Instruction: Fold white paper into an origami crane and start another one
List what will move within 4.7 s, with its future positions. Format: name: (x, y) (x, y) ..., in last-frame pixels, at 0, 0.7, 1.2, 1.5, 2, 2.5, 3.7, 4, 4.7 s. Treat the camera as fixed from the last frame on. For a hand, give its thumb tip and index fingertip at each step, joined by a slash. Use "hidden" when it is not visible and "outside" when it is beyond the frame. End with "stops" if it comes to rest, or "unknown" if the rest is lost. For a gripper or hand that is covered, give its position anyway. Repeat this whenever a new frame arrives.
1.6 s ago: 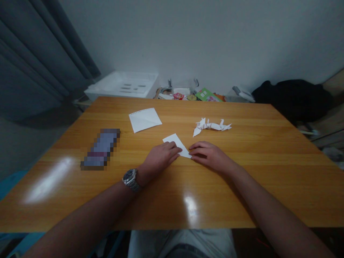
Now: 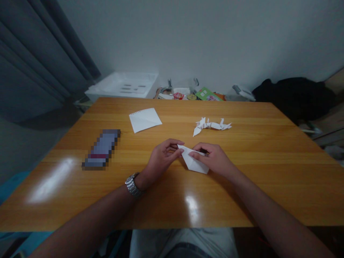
left hand: (184, 151)/(183, 145) (182, 149)/(180, 146) (182, 148)/(181, 148) (181, 147)/(181, 148) (182, 149)/(183, 148) (182, 148)/(182, 154) (187, 156)/(186, 158) (187, 155)/(183, 157) (188, 158)/(184, 159)

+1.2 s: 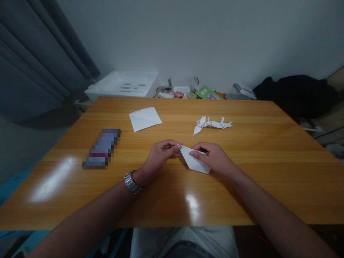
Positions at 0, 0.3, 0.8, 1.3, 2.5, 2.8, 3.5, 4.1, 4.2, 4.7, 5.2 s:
left hand: (182, 146)/(181, 147) (181, 146)/(181, 146) (183, 147)/(184, 147) (183, 147)/(182, 153) (187, 155)/(186, 156) (187, 154)/(183, 156) (189, 156)/(184, 158) (191, 159)/(186, 158) (191, 160)/(186, 159) (189, 159)/(183, 160) (184, 156)/(183, 156)
right hand: (191, 153)/(192, 155) (191, 153)/(192, 155) (191, 152)/(192, 154) (190, 153)/(191, 155) (192, 150)/(191, 152) (191, 150)/(191, 152) (192, 148)/(193, 150) (193, 147)/(194, 149) (192, 147)/(193, 149) (193, 147)/(189, 144) (194, 148)/(189, 146)

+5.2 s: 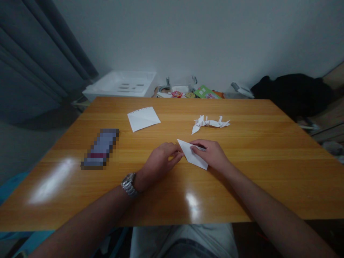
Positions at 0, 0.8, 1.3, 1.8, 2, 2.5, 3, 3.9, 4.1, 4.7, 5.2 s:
folded white paper triangle: (192, 154) (183, 147) (183, 146) (183, 147) (185, 149) stops
left hand: (183, 155)/(181, 155) (179, 158)/(181, 150) (182, 157)/(181, 151) (183, 158)/(184, 153) (185, 166)/(187, 158) (185, 170)/(191, 159) (184, 170)/(189, 161) (184, 170)/(192, 160) (183, 171)/(191, 160) stops
right hand: (192, 147)/(188, 145) (191, 157)/(186, 152) (191, 159)/(184, 152) (194, 147)/(192, 149) (194, 146)/(190, 145) (192, 148)/(193, 147) (200, 154)/(199, 156) (193, 147)/(193, 147) stops

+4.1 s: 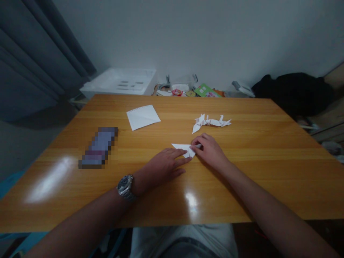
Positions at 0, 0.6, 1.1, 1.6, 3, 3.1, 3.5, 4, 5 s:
right hand: (192, 146)/(193, 147) (192, 145)/(193, 146) (192, 145)/(193, 145) (193, 145)/(194, 146) (193, 153)/(187, 150) (193, 157)/(189, 157) (193, 160)/(188, 156) (196, 159)/(189, 155) (205, 144)/(199, 138)

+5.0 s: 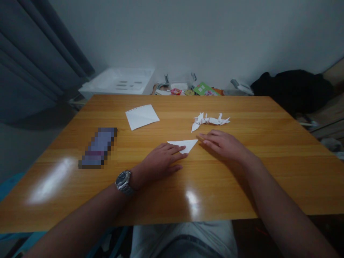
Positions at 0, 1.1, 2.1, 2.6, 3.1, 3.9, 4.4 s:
left hand: (182, 168)/(187, 156) (180, 168)/(187, 157) (180, 168)/(185, 159) (181, 166)/(186, 158) (181, 166)/(187, 157) (179, 160)/(181, 149) (178, 153)/(179, 150)
right hand: (205, 143)/(198, 137) (199, 155)/(193, 140) (201, 152)/(194, 141) (192, 160)/(184, 146) (193, 161)/(185, 146) (192, 158)/(184, 151) (192, 161)/(183, 150)

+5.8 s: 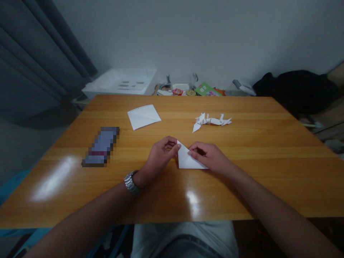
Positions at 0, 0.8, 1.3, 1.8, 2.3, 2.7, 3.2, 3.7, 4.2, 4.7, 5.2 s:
folded white paper triangle: (188, 158) (187, 154) (187, 153) (189, 150) (191, 150) (191, 149) stops
left hand: (182, 146)/(178, 146) (186, 151)/(183, 155) (185, 150)/(182, 154) (186, 153)/(182, 156) (185, 152)/(182, 153) (184, 150)/(181, 148) (180, 147)/(180, 143) (184, 151)/(185, 142) (188, 155)/(193, 149) (186, 154)/(192, 148) (189, 156)/(192, 148)
right hand: (190, 153)/(189, 155) (191, 150)/(193, 156) (190, 149)/(192, 155) (191, 147)/(192, 152) (192, 146)/(196, 152) (192, 146)/(197, 152) (191, 147)/(196, 153) (189, 146)/(192, 152) (189, 148)/(189, 154) (190, 150)/(188, 153) (188, 151)/(188, 151)

